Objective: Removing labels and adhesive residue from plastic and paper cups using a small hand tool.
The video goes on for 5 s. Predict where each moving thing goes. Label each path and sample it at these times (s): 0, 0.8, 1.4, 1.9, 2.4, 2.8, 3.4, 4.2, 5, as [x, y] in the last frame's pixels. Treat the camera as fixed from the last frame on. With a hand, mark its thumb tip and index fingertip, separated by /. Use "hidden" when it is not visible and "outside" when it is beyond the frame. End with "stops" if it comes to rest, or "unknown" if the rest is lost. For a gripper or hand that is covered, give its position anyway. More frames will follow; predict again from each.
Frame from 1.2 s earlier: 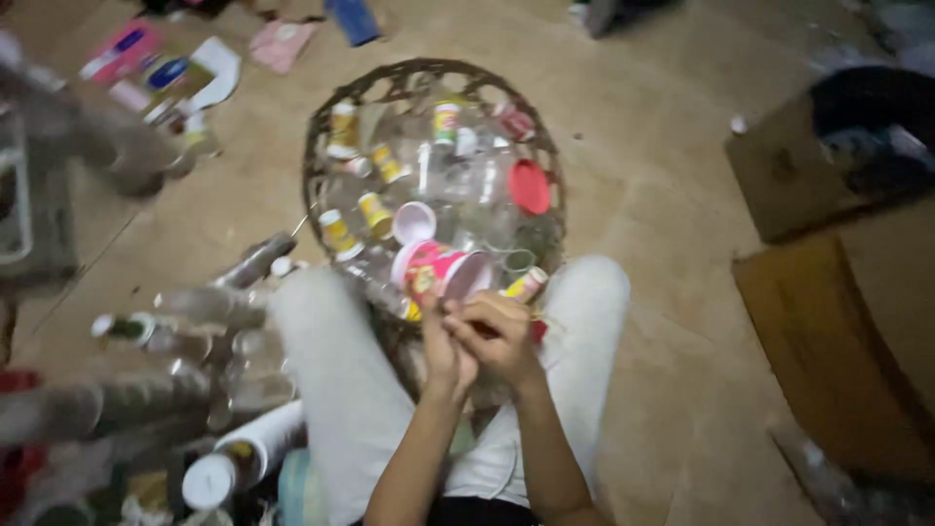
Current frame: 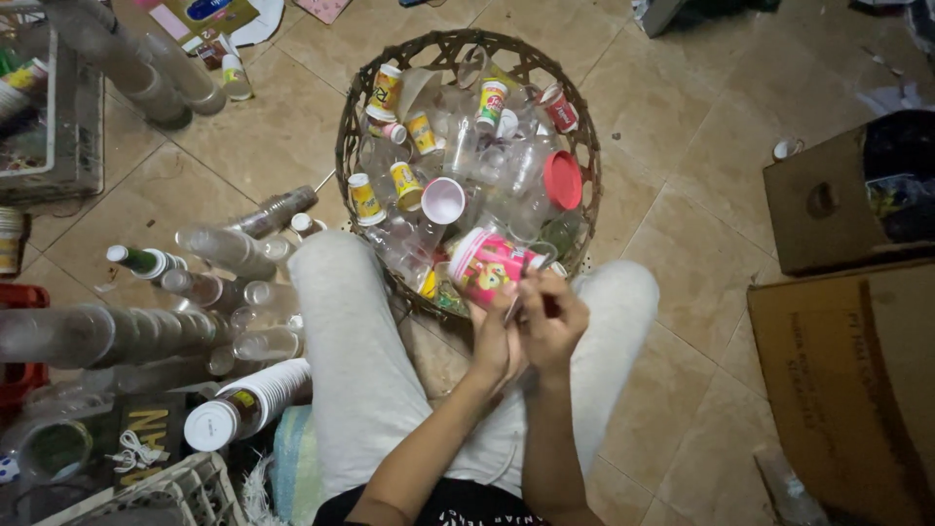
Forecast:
pink printed plastic cup: [492, 269] [459, 268] [471, 265] [482, 260] [472, 257] [478, 253] [470, 248] [476, 247] [492, 256]
small red-handled cutter: [535, 304] [514, 315] [518, 317] [524, 313] [519, 302] [528, 311] [506, 304] [514, 304] [527, 317]
left hand: [523, 287]/[490, 261] [473, 278]/[460, 264] [478, 272]/[475, 262] [493, 271]/[483, 259] [471, 261]/[480, 263] [468, 259]/[481, 268] [474, 265]/[475, 265] [474, 255]/[483, 262] [495, 270]/[489, 262]
right hand: [525, 285]/[527, 294] [485, 303]/[491, 307] [488, 302]/[496, 307] [499, 295]/[507, 304] [491, 285]/[498, 289] [472, 300]/[480, 305] [477, 282]/[479, 291] [483, 284]/[488, 285] [494, 295]/[503, 306]

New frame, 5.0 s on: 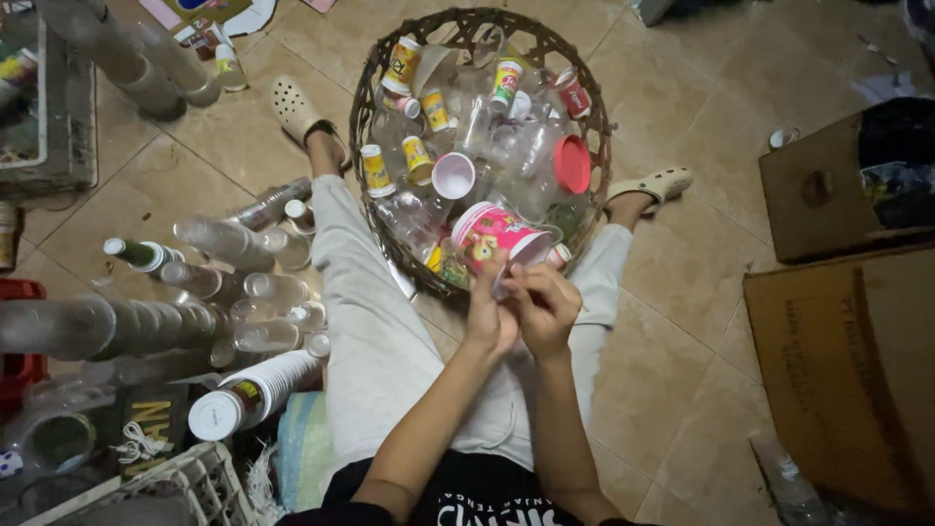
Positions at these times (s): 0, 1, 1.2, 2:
left hand: [502, 254]/[495, 247] [495, 266]/[503, 260] [493, 271]/[503, 268] [497, 265]/[491, 259]

